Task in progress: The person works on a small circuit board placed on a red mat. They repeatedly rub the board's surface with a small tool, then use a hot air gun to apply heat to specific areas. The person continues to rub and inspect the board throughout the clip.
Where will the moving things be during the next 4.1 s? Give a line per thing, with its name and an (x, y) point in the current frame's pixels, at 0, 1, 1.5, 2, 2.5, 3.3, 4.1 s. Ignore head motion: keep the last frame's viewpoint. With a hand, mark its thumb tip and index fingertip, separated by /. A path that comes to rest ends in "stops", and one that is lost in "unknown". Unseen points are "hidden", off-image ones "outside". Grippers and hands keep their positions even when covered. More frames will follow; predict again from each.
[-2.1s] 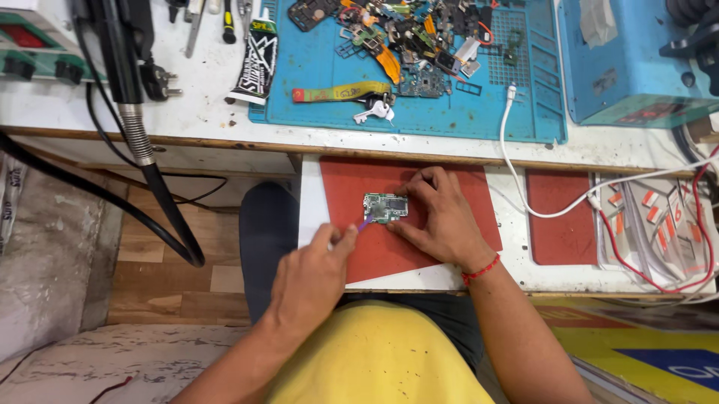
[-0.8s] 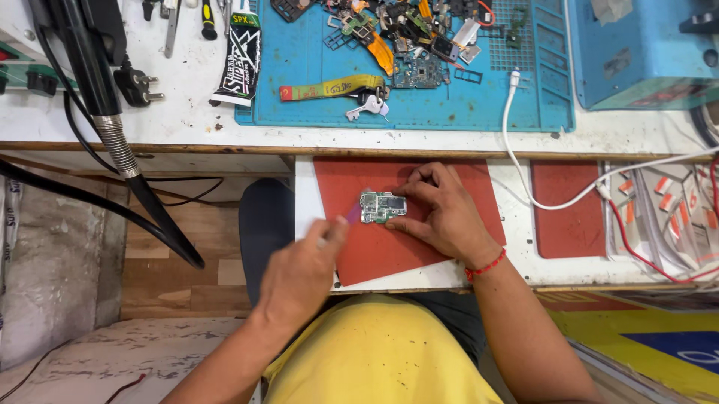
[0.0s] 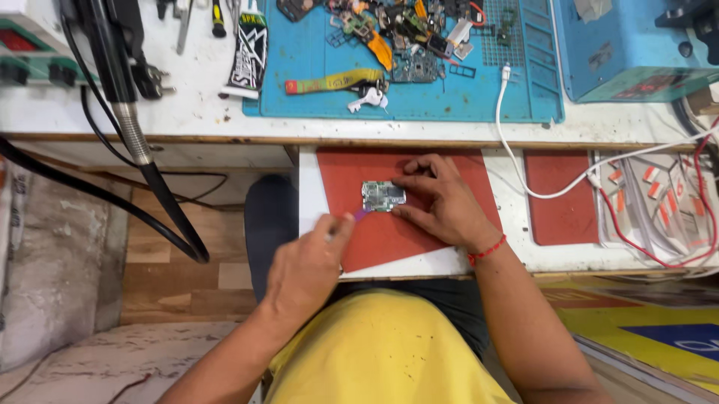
purple toothbrush: (356, 218) (408, 208) (390, 204) (404, 189) (396, 199) (394, 191) (389, 208)
left hand: (332, 243)/(348, 217) (379, 218)/(376, 176) (381, 217)/(367, 168) (383, 220)/(373, 180) (383, 218)/(372, 179) (383, 221)/(369, 179) (384, 224)/(371, 180)
right hand: (400, 210)/(398, 179) (430, 242)/(411, 202) (422, 231)/(396, 196) (430, 227)/(405, 190) (425, 233)/(400, 196) (432, 223)/(401, 190) (433, 244)/(398, 208)

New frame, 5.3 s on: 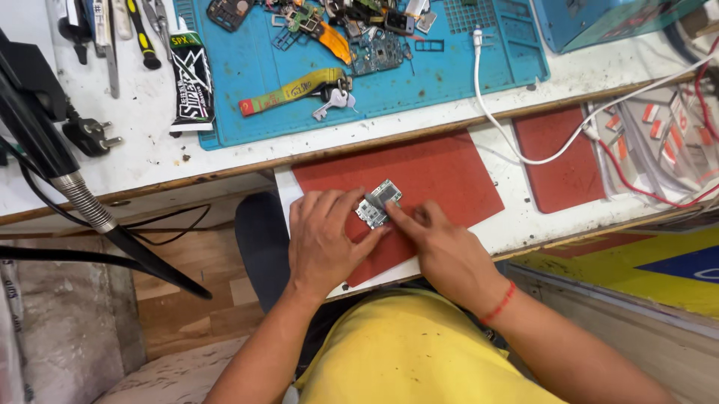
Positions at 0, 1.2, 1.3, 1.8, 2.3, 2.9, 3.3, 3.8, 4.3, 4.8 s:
purple toothbrush: (385, 208) (397, 193) (387, 216) (397, 216) (381, 217) (388, 209) (394, 188) (392, 205) (378, 215) (377, 214)

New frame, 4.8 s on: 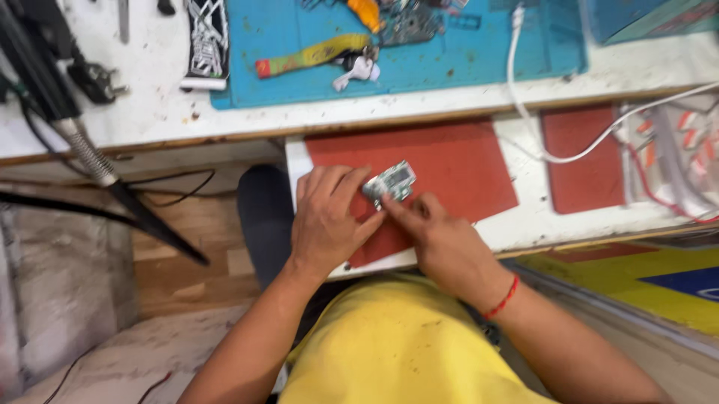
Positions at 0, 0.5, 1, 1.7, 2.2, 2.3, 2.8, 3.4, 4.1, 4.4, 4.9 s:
purple toothbrush: (381, 196) (395, 203) (367, 190) (407, 187) (405, 180) (389, 200) (377, 199) (394, 180) (384, 179) (403, 164) (393, 182)
left hand: (386, 213)/(368, 169) (379, 220)/(355, 165) (378, 219)/(357, 166) (380, 218)/(362, 179) (372, 209)/(360, 177) (371, 209)/(360, 170) (371, 212)/(352, 159) (376, 216)/(355, 163) (373, 212)/(352, 161) (371, 210)/(352, 175) (378, 217)/(348, 193)
right hand: (429, 228)/(392, 190) (435, 230)/(395, 195) (421, 223)/(381, 188) (437, 229)/(413, 189) (437, 217)/(407, 180) (437, 223)/(397, 189) (433, 205)/(386, 190) (427, 183)/(381, 172) (422, 186)/(374, 177) (449, 194)/(407, 158) (428, 220)/(404, 176)

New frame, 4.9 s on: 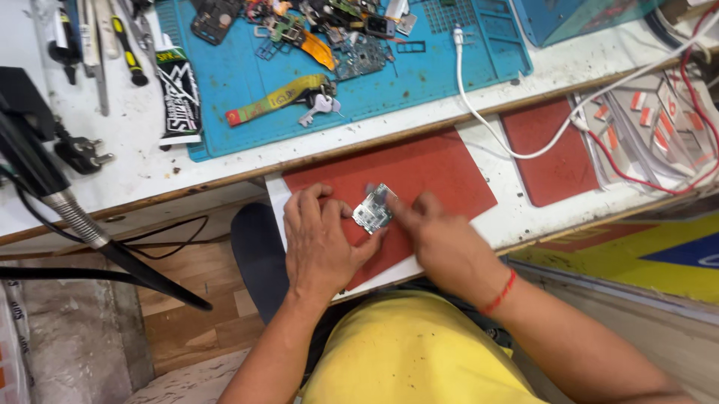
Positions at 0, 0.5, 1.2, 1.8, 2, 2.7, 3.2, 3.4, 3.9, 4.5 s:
purple toothbrush: (385, 200) (385, 204) (397, 204) (376, 214) (376, 215) (372, 194) (393, 215) (367, 199) (395, 192) (395, 211)
left hand: (377, 235)/(344, 216) (380, 233)/(346, 214) (372, 227)/(345, 206) (373, 227)/(351, 200) (372, 227)/(349, 202) (375, 230)/(351, 203) (372, 229)/(351, 203) (374, 233)/(351, 199) (373, 233)/(349, 209) (373, 230)/(347, 207)
right hand: (425, 230)/(395, 192) (424, 236)/(394, 199) (432, 234)/(397, 196) (426, 233)/(385, 203) (427, 228)/(387, 198) (421, 229)/(384, 195) (432, 240)/(397, 201) (414, 239)/(378, 202) (428, 233)/(393, 199) (435, 239)/(403, 198)

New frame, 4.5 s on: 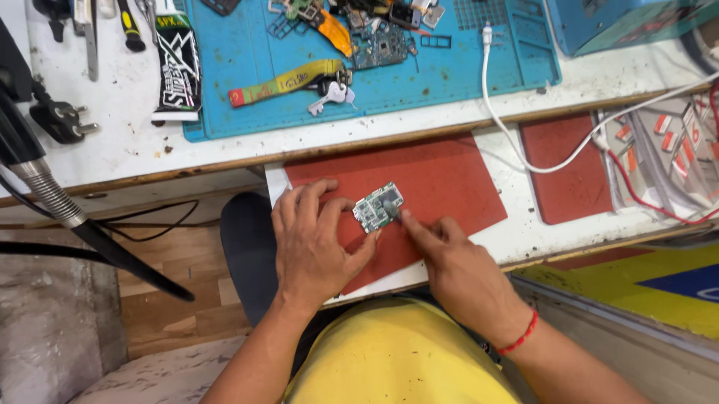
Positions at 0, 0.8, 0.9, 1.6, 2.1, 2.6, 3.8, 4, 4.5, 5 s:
purple toothbrush: (398, 215) (400, 185) (381, 215) (376, 223) (498, 156) (483, 194) stops
black hot air gun: (11, 135) (11, 135) (11, 135) (11, 135) outside (355, 270) (282, 248) (284, 249) (263, 246) (279, 245)
left hand: (372, 233)/(348, 206) (372, 235)/(348, 208) (372, 234)/(348, 207) (372, 236)/(350, 206) (39, 121)/outside (291, 289)/(307, 252) (304, 214)/(314, 208) (307, 218)/(316, 214) (285, 217)/(300, 215) (300, 206)/(306, 203)
right hand: (435, 249)/(407, 202) (426, 231)/(398, 190) (426, 243)/(392, 203) (430, 249)/(391, 214) (482, 191)/(491, 158) (416, 253)/(426, 205) (403, 216)/(390, 179) (400, 214)/(386, 184) (389, 205)/(381, 182) (394, 203)/(386, 178)

